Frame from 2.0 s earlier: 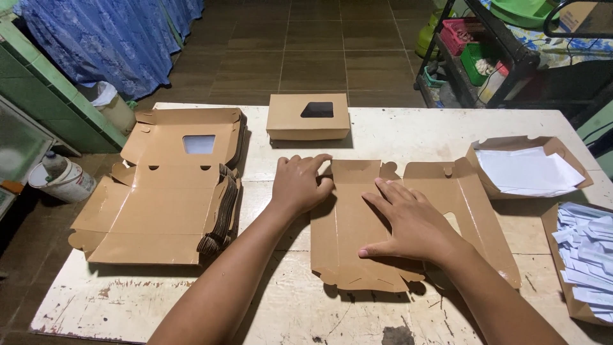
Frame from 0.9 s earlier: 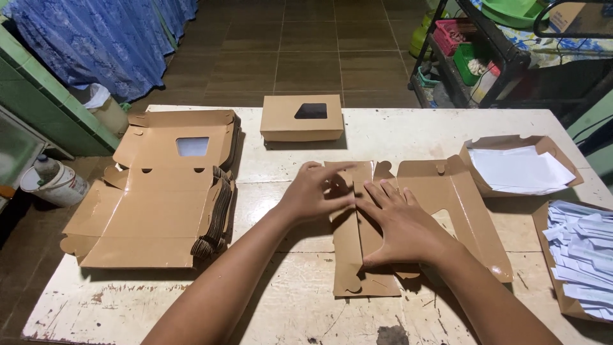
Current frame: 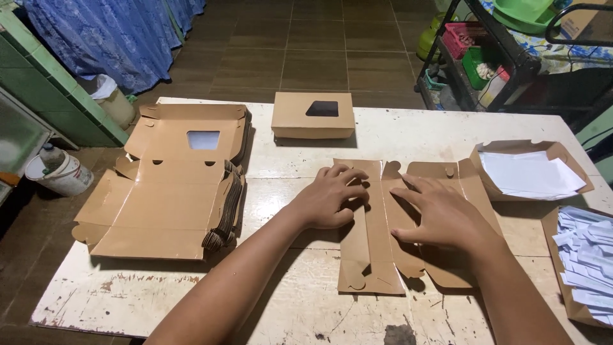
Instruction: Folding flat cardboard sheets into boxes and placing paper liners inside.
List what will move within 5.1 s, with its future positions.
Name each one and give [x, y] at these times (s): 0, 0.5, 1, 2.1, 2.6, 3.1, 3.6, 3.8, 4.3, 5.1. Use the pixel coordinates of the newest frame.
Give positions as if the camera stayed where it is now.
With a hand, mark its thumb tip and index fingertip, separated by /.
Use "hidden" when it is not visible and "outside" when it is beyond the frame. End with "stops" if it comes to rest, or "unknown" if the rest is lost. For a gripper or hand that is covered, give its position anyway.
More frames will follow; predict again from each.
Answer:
brown cardboard box blank with window: [410, 225] [411, 224] [416, 220] [423, 215] [447, 215] [449, 215] [408, 231] [392, 247] [391, 260] [389, 236]
left hand: [349, 211]/[365, 204] [342, 187]/[348, 189] [377, 206]/[367, 163] [374, 228]/[384, 210] [376, 241]/[400, 217] [375, 253]/[400, 221] [351, 180]/[364, 146] [306, 141]/[326, 125] [343, 188]/[359, 169] [335, 193]/[340, 186]
right hand: [398, 236]/[392, 192] [395, 237]/[389, 193] [393, 238]/[388, 194] [397, 223]/[390, 197] [401, 231]/[396, 211] [380, 227]/[375, 202] [378, 231]/[373, 205] [381, 246]/[370, 216] [379, 261]/[364, 251] [385, 247]/[385, 225]

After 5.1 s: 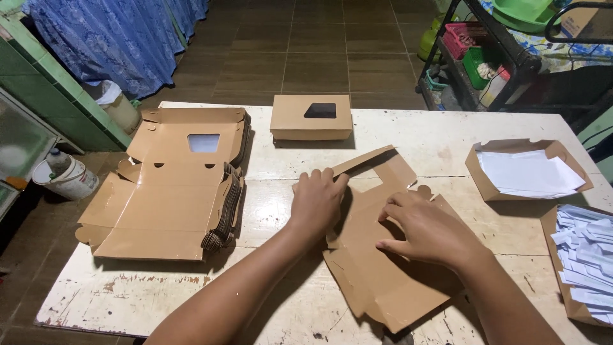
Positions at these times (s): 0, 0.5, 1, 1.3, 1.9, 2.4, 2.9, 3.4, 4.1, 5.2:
brown cardboard box blank with window: [388, 235] [373, 232] [363, 222] [359, 222] [357, 220] [345, 225] [331, 231] [342, 235] [334, 234] [337, 237]
left hand: [334, 193]/[339, 186] [370, 225]/[388, 181] [376, 283]/[377, 195] [374, 282]/[372, 200] [372, 271]/[362, 207] [389, 198]/[395, 159] [375, 187]/[382, 173] [381, 188]/[385, 176] [386, 194]/[393, 189] [388, 195]/[391, 192]
right hand: [383, 246]/[383, 224] [385, 252]/[380, 233] [377, 238]/[369, 209] [401, 188]/[403, 163] [423, 177]/[419, 177] [412, 170]/[407, 174] [401, 175]/[394, 180] [427, 168]/[398, 178] [406, 186]/[404, 197] [400, 198]/[414, 202]

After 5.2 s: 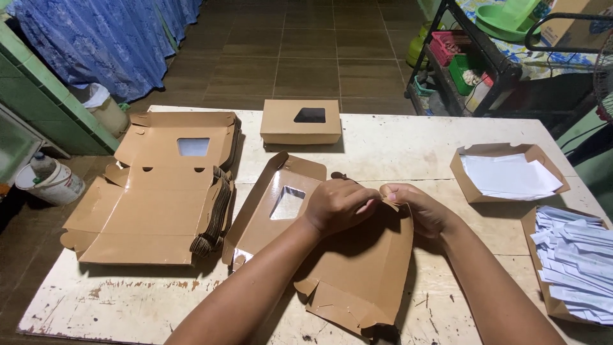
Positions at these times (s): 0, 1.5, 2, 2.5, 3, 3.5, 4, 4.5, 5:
left hand: [374, 198]/[377, 195] [377, 200]/[379, 196] [377, 200]/[378, 194] [376, 197]/[377, 192] [373, 193]/[375, 187] [372, 191]/[374, 186] [369, 188]/[370, 183] [374, 195]/[378, 190] [376, 197]/[379, 192]
right hand: [385, 200]/[399, 205] [383, 200]/[383, 210] [381, 188]/[377, 200] [377, 183]/[387, 200] [393, 169]/[383, 184] [379, 181]/[353, 183] [394, 176]/[376, 180] [385, 189]/[380, 185] [381, 191]/[375, 186]

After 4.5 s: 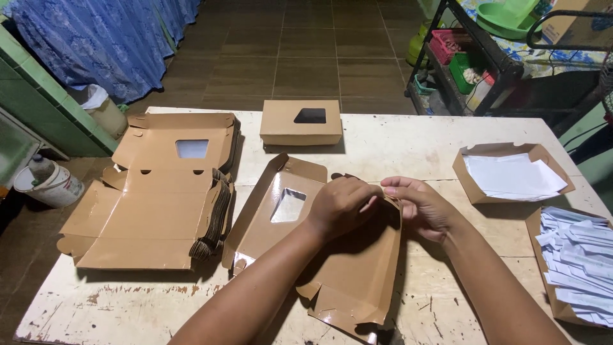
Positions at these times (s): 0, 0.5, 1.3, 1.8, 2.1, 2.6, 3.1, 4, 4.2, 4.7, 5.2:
brown cardboard box blank with window: [318, 241] [319, 241] [319, 240] [320, 240] [314, 237] [313, 235] [312, 240] [331, 229] stops
left hand: [375, 196]/[379, 191] [378, 198]/[380, 193] [377, 196]/[379, 192] [378, 197]/[379, 192] [370, 189]/[372, 185] [370, 189]/[372, 184] [364, 190]/[364, 177] [379, 203]/[377, 205] [378, 203]/[376, 205] [379, 205]/[376, 207] [384, 205]/[384, 205]
right hand: [387, 190]/[381, 186] [383, 192]/[377, 187] [385, 194]/[367, 182] [397, 196]/[368, 172] [377, 187]/[359, 177] [394, 173]/[365, 177] [389, 183]/[379, 176] [396, 210]/[399, 183] [394, 207]/[396, 183] [395, 206]/[396, 183] [403, 181]/[371, 173]

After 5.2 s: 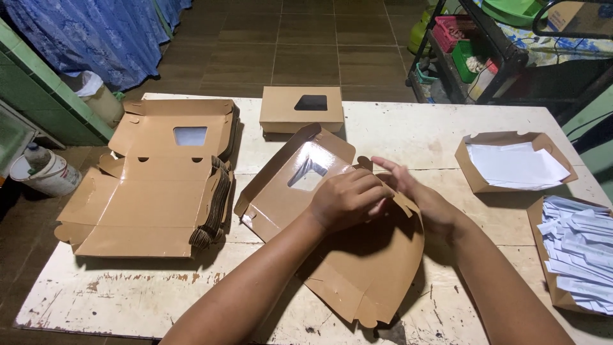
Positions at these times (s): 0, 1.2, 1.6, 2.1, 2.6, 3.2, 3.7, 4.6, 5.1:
brown cardboard box blank with window: [335, 220] [322, 211] [320, 212] [322, 213] [323, 207] [333, 198] [334, 194] [326, 188] [328, 188]
left hand: [386, 194]/[385, 194] [365, 176]/[365, 169] [367, 178]/[365, 172] [369, 179]/[366, 175] [387, 205]/[392, 189] [373, 262]/[367, 256] [359, 212]/[369, 217] [355, 198]/[363, 204] [361, 203]/[366, 207]
right hand: [406, 170]/[373, 161] [400, 168]/[381, 161] [391, 169]/[373, 166] [384, 182]/[388, 164] [398, 177]/[394, 157] [400, 174]/[403, 156] [411, 190]/[399, 191] [386, 195]/[398, 202] [368, 204]/[378, 195]

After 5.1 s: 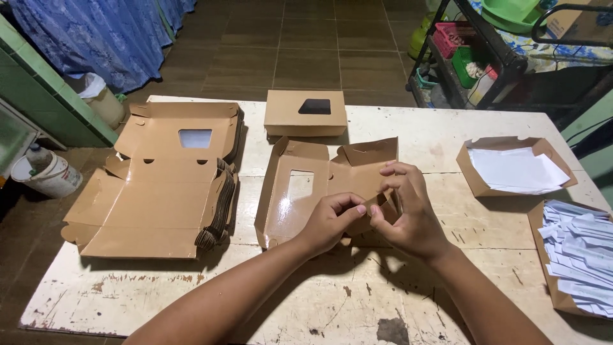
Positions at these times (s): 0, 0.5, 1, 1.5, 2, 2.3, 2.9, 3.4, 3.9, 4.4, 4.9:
brown cardboard box blank with window: [332, 191] [332, 190] [331, 191] [331, 190] [332, 193] [332, 192] [333, 192] [319, 186] [328, 144] [323, 139] [359, 148]
left hand: [365, 206]/[370, 210] [366, 205]/[372, 210] [366, 204]/[372, 206] [367, 204]/[374, 197] [371, 209]/[378, 200] [372, 213]/[377, 208] [378, 223]/[371, 212] [403, 327]/[418, 333] [305, 201]/[302, 167] [306, 185]/[308, 173] [331, 177]/[346, 155]
right hand: [372, 207]/[382, 198] [378, 208]/[374, 174] [377, 206]/[369, 178] [379, 201]/[363, 184] [381, 195]/[372, 170] [392, 202]/[395, 208] [381, 217]/[388, 213] [394, 208]/[393, 204] [393, 199]/[400, 190] [365, 226]/[356, 205] [361, 205]/[357, 202]

